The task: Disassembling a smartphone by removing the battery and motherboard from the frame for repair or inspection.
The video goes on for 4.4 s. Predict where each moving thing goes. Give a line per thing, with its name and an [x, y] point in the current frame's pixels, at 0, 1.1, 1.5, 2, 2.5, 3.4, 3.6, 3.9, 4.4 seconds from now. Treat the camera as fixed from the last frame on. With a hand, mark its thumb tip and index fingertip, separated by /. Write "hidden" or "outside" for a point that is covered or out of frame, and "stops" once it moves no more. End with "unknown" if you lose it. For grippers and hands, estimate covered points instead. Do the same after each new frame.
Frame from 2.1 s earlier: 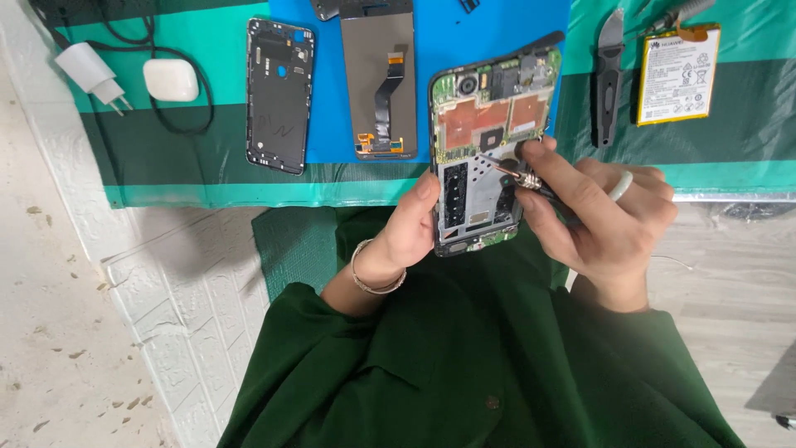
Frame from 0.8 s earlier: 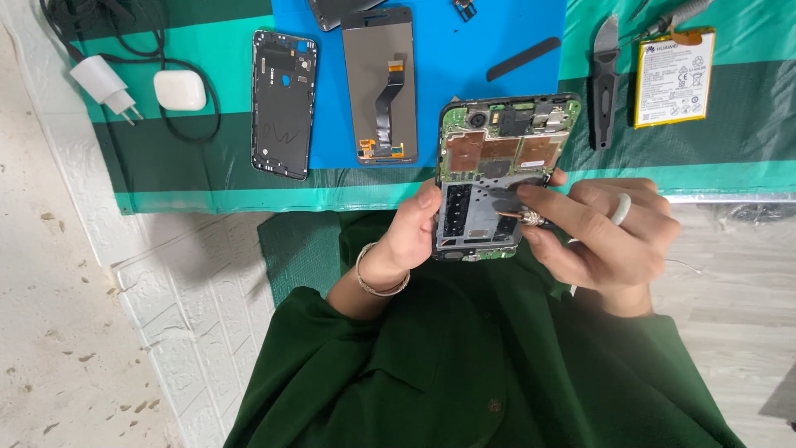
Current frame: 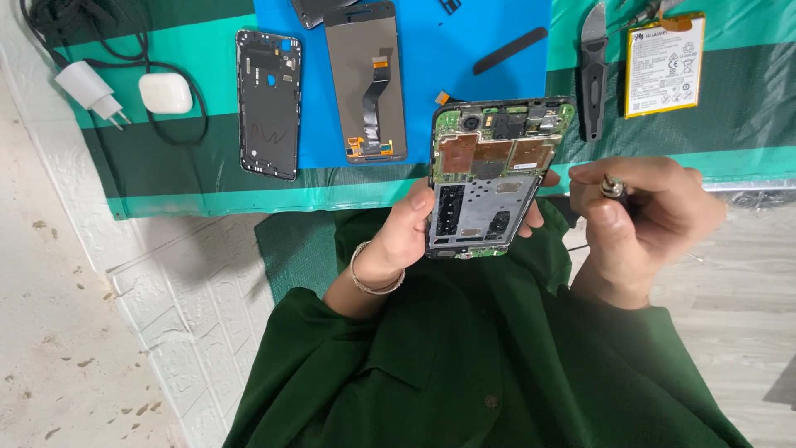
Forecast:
smartphone frame with green motherboard: [489, 175] [495, 200] [497, 194] [514, 185] [499, 169] [485, 122] [485, 123] [479, 109] [470, 106]
black and silver precision screwdriver: [619, 195] [631, 186] [635, 174] [641, 171] [624, 107] [533, 183] [533, 184] [537, 183] [541, 173]
left hand: [441, 183]/[532, 162] [441, 213]/[530, 182] [443, 198]/[538, 182] [455, 217]/[529, 208] [460, 191]/[514, 153] [442, 177]/[483, 103] [442, 176]/[483, 103] [449, 181]/[476, 104] [447, 174]/[475, 109]
right hand: [596, 203]/[585, 171] [566, 171]/[600, 148] [577, 164]/[605, 139] [567, 156]/[617, 149] [563, 126]/[601, 112] [508, 187]/[503, 154] [508, 186]/[503, 153] [520, 182]/[509, 156] [501, 175]/[507, 146]

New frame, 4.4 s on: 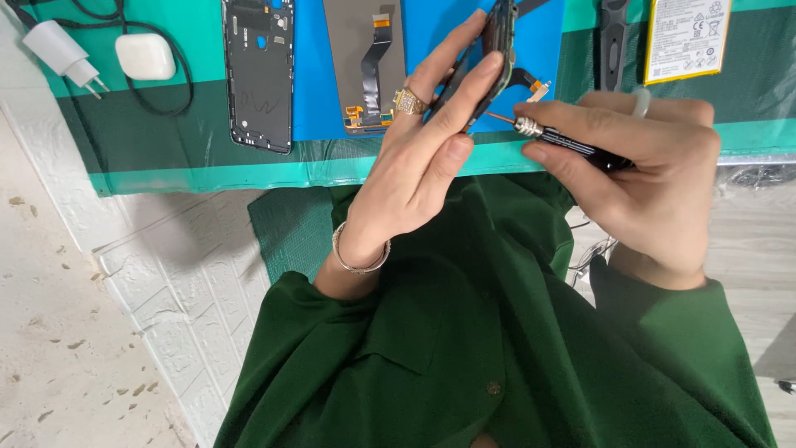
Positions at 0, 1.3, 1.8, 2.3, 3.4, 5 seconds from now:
smartphone frame with green motherboard: [493, 62] outside outside outside outside [418, 24]
black and silver precision screwdriver: [565, 141] outside outside outside outside outside
left hand: [463, 141]/[497, 65] outside outside outside outside unknown
right hand: [520, 144]/[527, 111] outside outside outside outside outside

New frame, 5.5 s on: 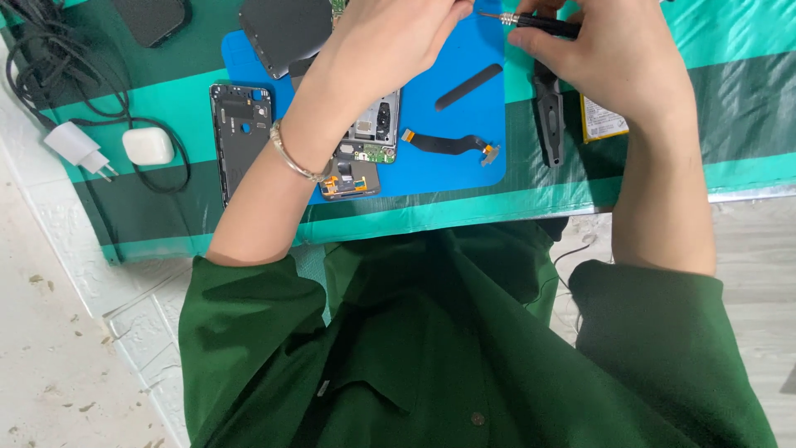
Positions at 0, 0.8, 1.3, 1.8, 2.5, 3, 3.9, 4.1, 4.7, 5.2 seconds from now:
smartphone frame with green motherboard: [377, 100] [375, 72] [411, 77] [430, 84] [420, 77] [441, 68] [442, 127] [445, 129] [421, 111] [420, 110]
black and silver precision screwdriver: [542, 24] [474, 77] hidden hidden hidden hidden hidden hidden hidden hidden
right hand: [515, 31]/[531, 10] [459, 83]/[468, 64] [449, 102]/[445, 88] [473, 103]/[454, 83] [460, 110]/[464, 78] [468, 106]/[488, 104] [492, 144]/[478, 91] [495, 147]/[488, 121] [466, 111]/[485, 95] [462, 106]/[469, 96]

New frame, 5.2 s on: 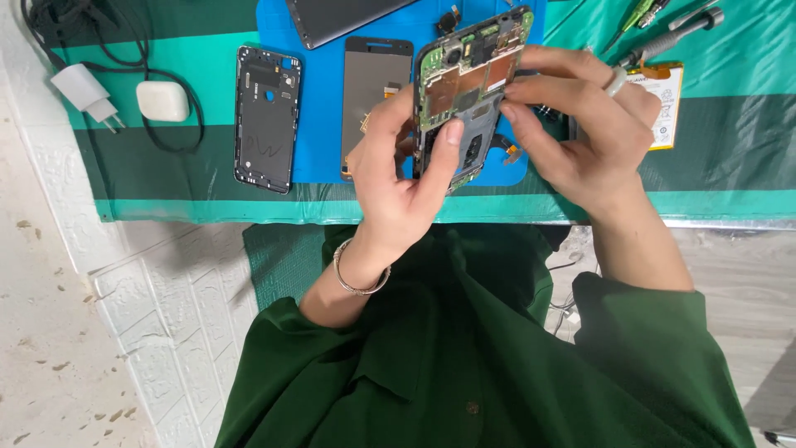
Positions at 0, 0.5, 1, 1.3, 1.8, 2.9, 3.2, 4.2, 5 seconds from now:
smartphone frame with green motherboard: [465, 100] [476, 100] [468, 112] [461, 112] [460, 112] [474, 122] [467, 128] [471, 147] [475, 129]
left hand: [451, 133]/[428, 92] [458, 138]/[441, 102] [454, 128]/[435, 88] [447, 125]/[428, 84] [438, 129]/[426, 85] [455, 148]/[454, 97] [446, 145]/[446, 94] [412, 175]/[422, 117] [418, 153]/[434, 119]
right hand: [509, 101]/[518, 91] [500, 108]/[522, 91] [512, 110]/[526, 104] [518, 117]/[535, 110] [521, 108]/[536, 107] [464, 145]/[496, 69] [464, 143]/[501, 69] [502, 92]/[496, 70] [533, 136]/[557, 115]

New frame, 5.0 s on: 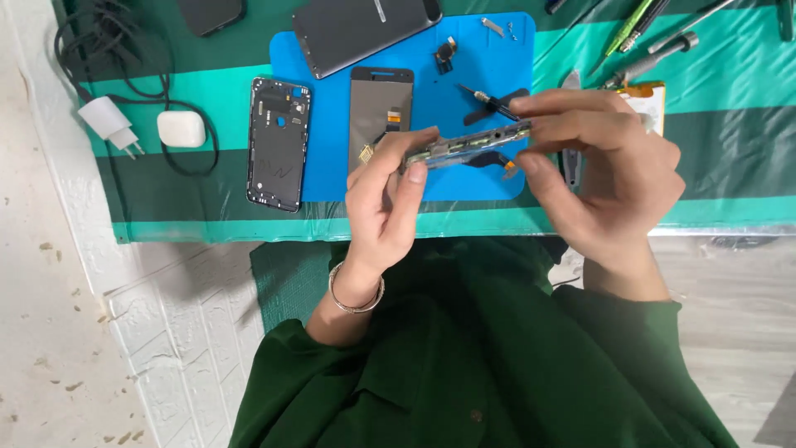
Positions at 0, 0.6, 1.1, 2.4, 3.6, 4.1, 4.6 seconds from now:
smartphone frame with green motherboard: [470, 144] [479, 146] [476, 141] [482, 151] [464, 155] [468, 154] [454, 151]
left hand: [419, 168]/[433, 137] [426, 156]/[444, 122] [438, 161]/[440, 126] [449, 171]/[447, 126] [465, 167]/[435, 119] [466, 170]/[435, 119] [456, 163]/[430, 119]
right hand: [523, 149]/[543, 130] [538, 145]/[539, 145] [539, 133]/[537, 128] [567, 146]/[546, 126] [544, 170]/[521, 138] [531, 165]/[522, 137] [534, 164]/[516, 133]

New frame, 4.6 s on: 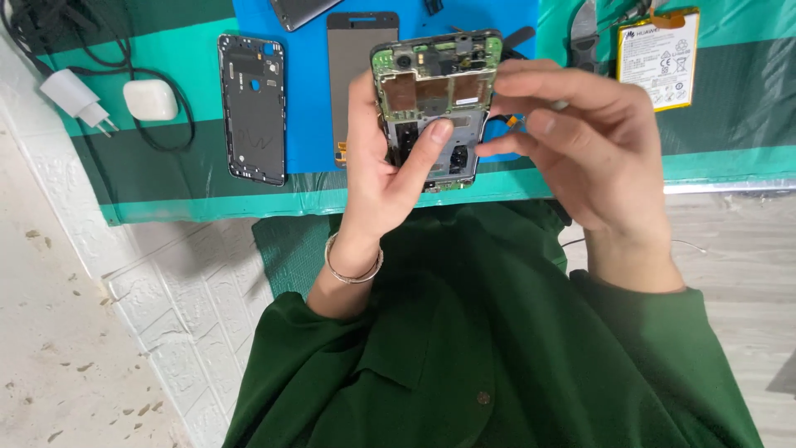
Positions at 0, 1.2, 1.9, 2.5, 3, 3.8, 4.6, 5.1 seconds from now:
smartphone frame with green motherboard: [435, 109] [463, 128] [474, 125] [488, 124] [490, 98] [481, 91] [471, 96] [476, 157]
left hand: [439, 124]/[406, 71] [454, 140]/[462, 114] [454, 146]/[463, 116] [452, 133]/[466, 122] [425, 102]/[475, 88] [459, 92]/[482, 81] [387, 94]/[469, 82] [440, 182]/[453, 144]
right hand: [531, 121]/[509, 82] [508, 128]/[536, 107] [513, 149]/[564, 121] [476, 152]/[500, 138] [500, 108]/[528, 102] [531, 101]/[548, 101] [519, 102]/[524, 109] [525, 140]/[540, 135]

